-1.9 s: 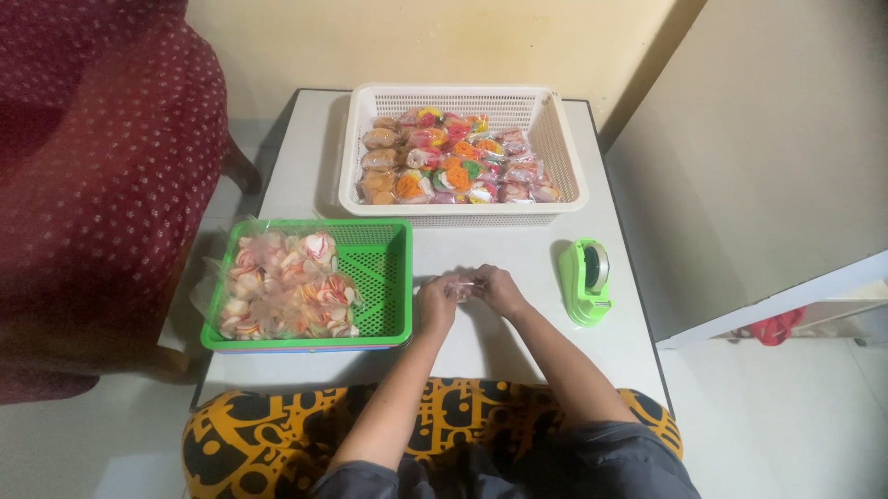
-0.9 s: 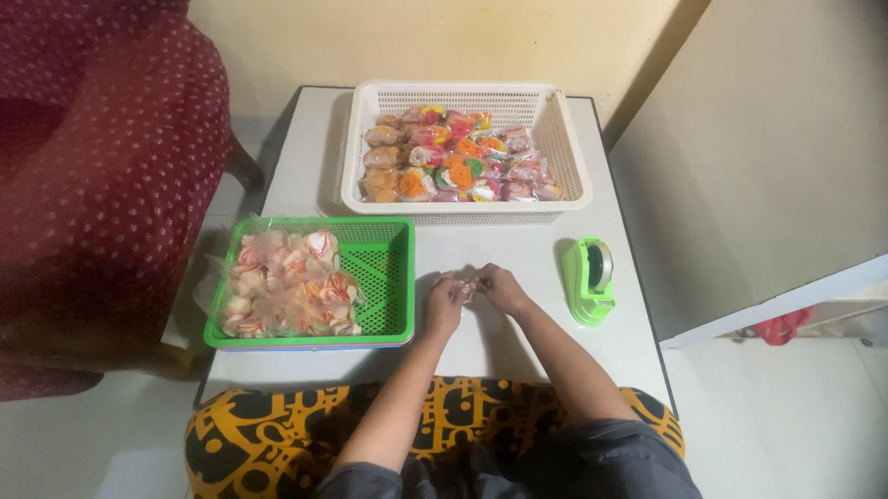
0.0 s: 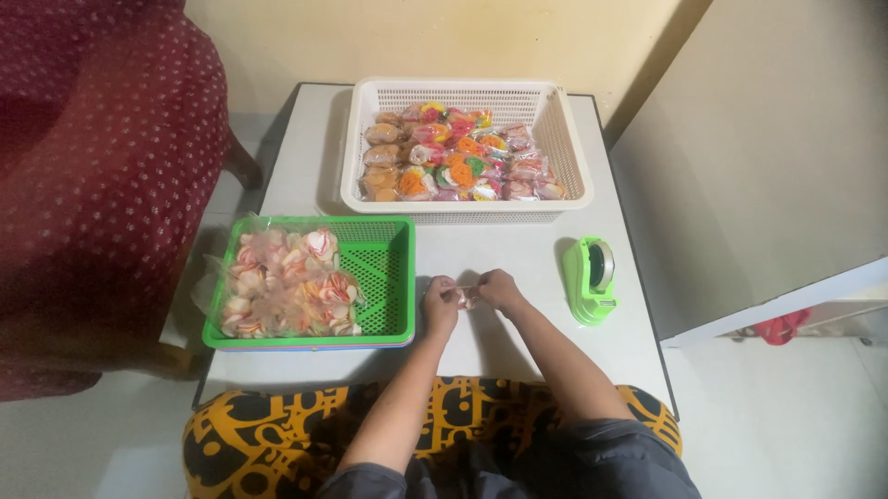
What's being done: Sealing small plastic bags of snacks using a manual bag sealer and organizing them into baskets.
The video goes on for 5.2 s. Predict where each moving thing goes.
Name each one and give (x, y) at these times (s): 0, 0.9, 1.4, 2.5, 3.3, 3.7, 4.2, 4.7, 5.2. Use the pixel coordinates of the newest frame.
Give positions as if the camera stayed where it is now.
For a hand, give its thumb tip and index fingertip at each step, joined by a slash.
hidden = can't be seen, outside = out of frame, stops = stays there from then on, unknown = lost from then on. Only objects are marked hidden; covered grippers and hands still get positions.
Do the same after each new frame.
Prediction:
small clear bag of red-and-white crackers: (465, 295) (467, 279) (473, 281) (456, 273) (454, 275) (456, 273) (466, 274) (481, 277) (479, 273)
left hand: (456, 291)/(451, 283) (470, 285)/(467, 277) (478, 293)/(477, 275) (461, 286)/(461, 272) (457, 286)/(458, 272) (458, 286)/(459, 270) (467, 287)/(471, 271) (481, 288)/(486, 271) (487, 290)/(490, 274)
right hand: (476, 290)/(475, 292) (470, 284)/(472, 280) (476, 288)/(480, 284) (621, 280)/(628, 276) (607, 299)/(610, 300) (614, 316)/(611, 311) (606, 333)/(607, 328) (520, 294)/(514, 256) (487, 289)/(489, 230)

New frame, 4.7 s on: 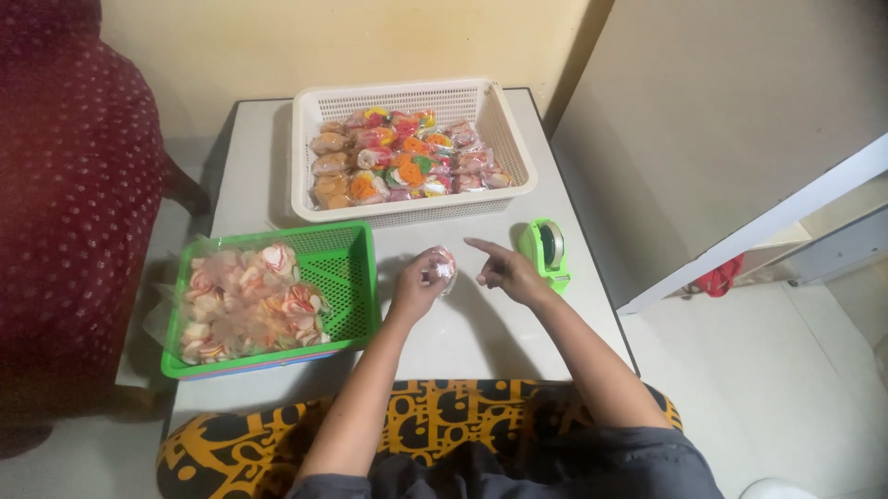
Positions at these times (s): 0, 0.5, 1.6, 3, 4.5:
small clear bag of red-and-white crackers: (441, 268) (438, 262) (443, 270) (471, 217) (471, 132)
left hand: (443, 278)/(445, 261) (448, 279)/(449, 262) (447, 292)/(452, 276) (467, 227)/(459, 210) (458, 147)/(460, 137)
right hand: (479, 278)/(469, 242) (447, 277)/(442, 221) (452, 282)/(457, 247) (475, 234)/(478, 209) (484, 151)/(482, 134)

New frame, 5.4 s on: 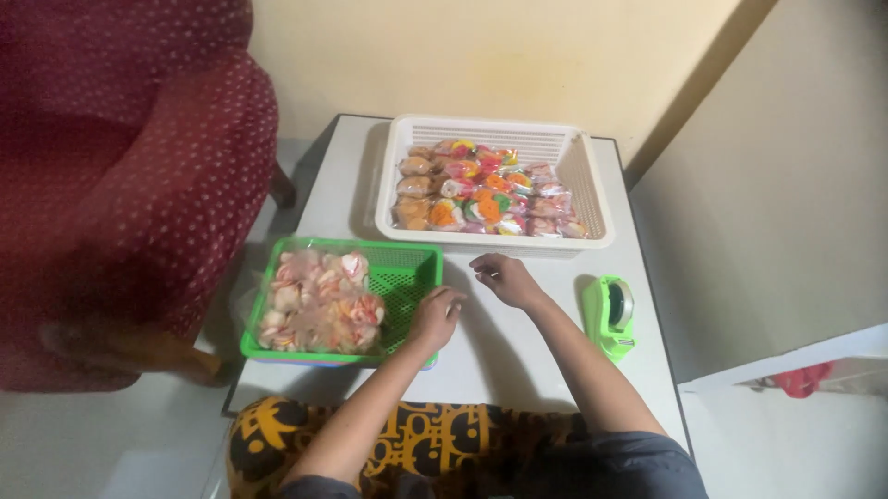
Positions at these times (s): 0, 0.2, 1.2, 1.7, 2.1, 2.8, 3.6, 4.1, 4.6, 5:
small clear bag of red-and-white crackers: (365, 309) (365, 309) (389, 293) (412, 277) (484, 304) (506, 323) (506, 321) (504, 318) stops
left hand: (457, 303)/(465, 295) (442, 322)/(451, 313) (376, 310)/(372, 295) (410, 297)/(356, 258) (494, 324)/(479, 286) (516, 335)/(507, 310) (503, 316)/(502, 316) (499, 310)/(500, 309) (496, 305)/(498, 304) (493, 301)/(497, 301)
right hand: (479, 275)/(473, 264) (463, 292)/(457, 282) (376, 285)/(368, 278) (412, 266)/(416, 262) (492, 298)/(503, 291) (531, 334)/(525, 327) (534, 321)/(533, 289) (525, 311)/(525, 306) (523, 304)/(522, 296) (527, 293)/(526, 296)

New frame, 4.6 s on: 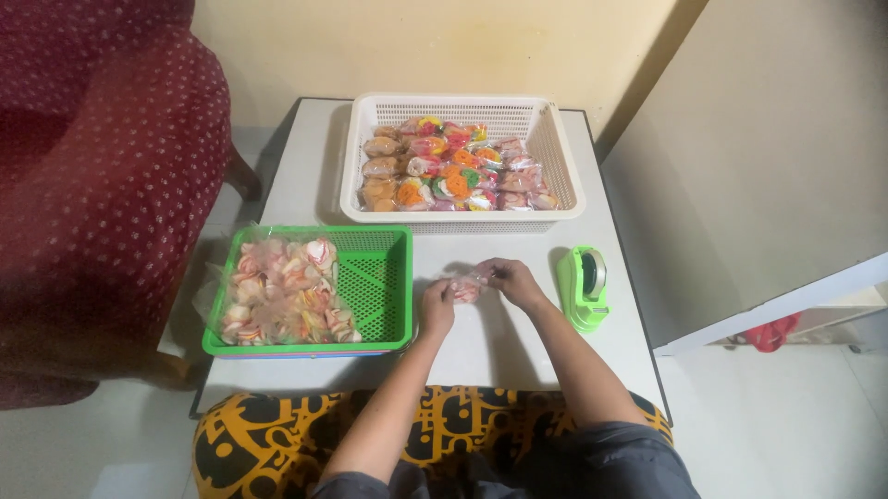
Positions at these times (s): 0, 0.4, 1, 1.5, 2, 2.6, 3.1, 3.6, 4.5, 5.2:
small clear bag of red-and-white crackers: (466, 288) (470, 292) (466, 294) (460, 298) (465, 300) (470, 306) (469, 304) (470, 301) stops
left hand: (453, 284)/(456, 283) (449, 280)/(455, 280) (448, 290)/(452, 292) (445, 303)/(449, 302) (448, 297)/(454, 299) (451, 293)/(451, 292) (449, 288)/(448, 287) (471, 293)/(463, 289) (468, 290)/(463, 289) (466, 285)/(464, 285)

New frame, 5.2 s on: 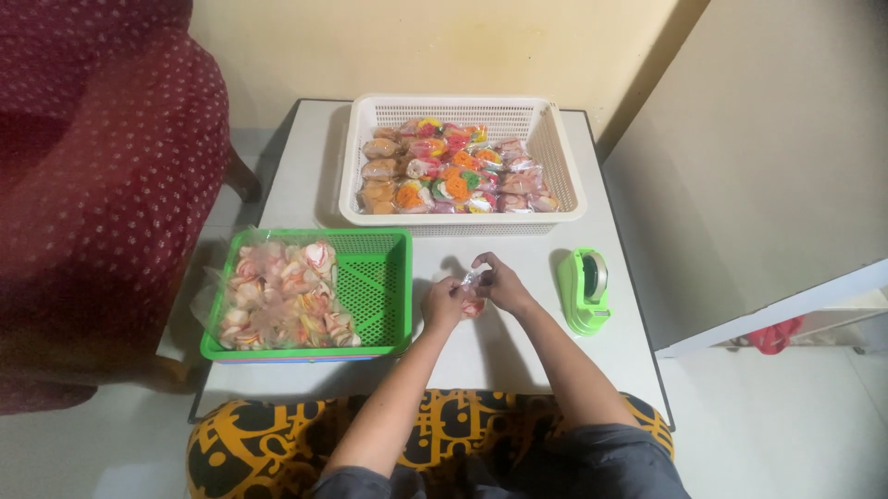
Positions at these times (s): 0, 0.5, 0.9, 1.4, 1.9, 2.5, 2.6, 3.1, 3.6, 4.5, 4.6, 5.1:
left hand: (466, 288)/(465, 287) (462, 285)/(461, 284) (463, 284)/(462, 283) (466, 284)/(464, 282) (463, 285)/(455, 271) (463, 284)/(459, 283) (463, 286)/(459, 284) (458, 290)/(453, 278) (456, 290)/(460, 280) (458, 291)/(458, 286) stops
right hand: (476, 294)/(472, 269) (475, 286)/(477, 274) (473, 286)/(472, 279) (467, 293)/(465, 287) (470, 289)/(466, 292) (468, 292)/(465, 282) (467, 292)/(466, 277) (470, 291)/(470, 274) (468, 287)/(466, 276) (469, 285)/(467, 281) stops

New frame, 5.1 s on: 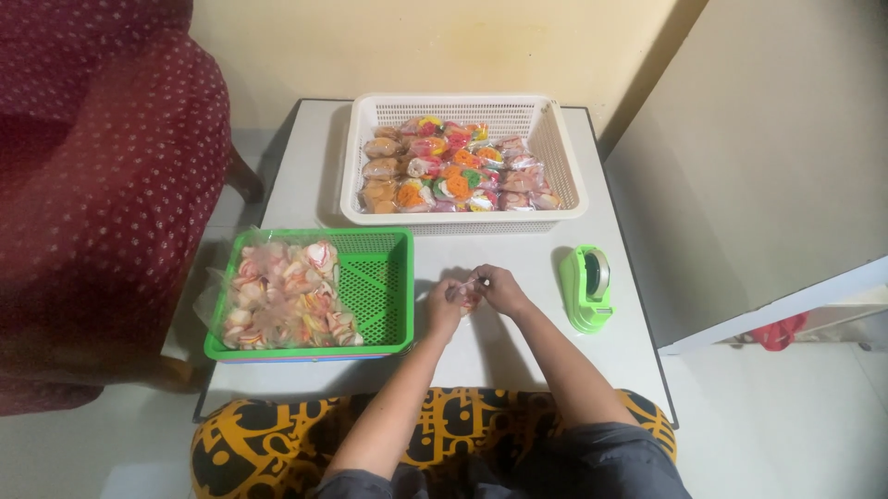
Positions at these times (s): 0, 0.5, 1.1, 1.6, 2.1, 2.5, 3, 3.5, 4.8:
small clear bag of red-and-white crackers: (466, 294) (464, 293) (460, 288) (462, 294) (464, 302) (476, 304) (485, 306) (481, 305) (493, 310)
left hand: (462, 290)/(462, 287) (458, 287)/(457, 288) (461, 282)/(460, 280) (457, 295)/(460, 285) (460, 294)/(450, 284) (470, 307)/(470, 293) (478, 313)/(485, 292) (476, 309)/(482, 290) (487, 313)/(494, 294)
right hand: (469, 283)/(468, 283) (465, 282)/(465, 286) (469, 278)/(469, 285) (461, 297)/(463, 263) (457, 309)/(451, 284) (470, 303)/(472, 287) (487, 307)/(496, 281) (616, 288)/(620, 288) (613, 320)/(610, 319)

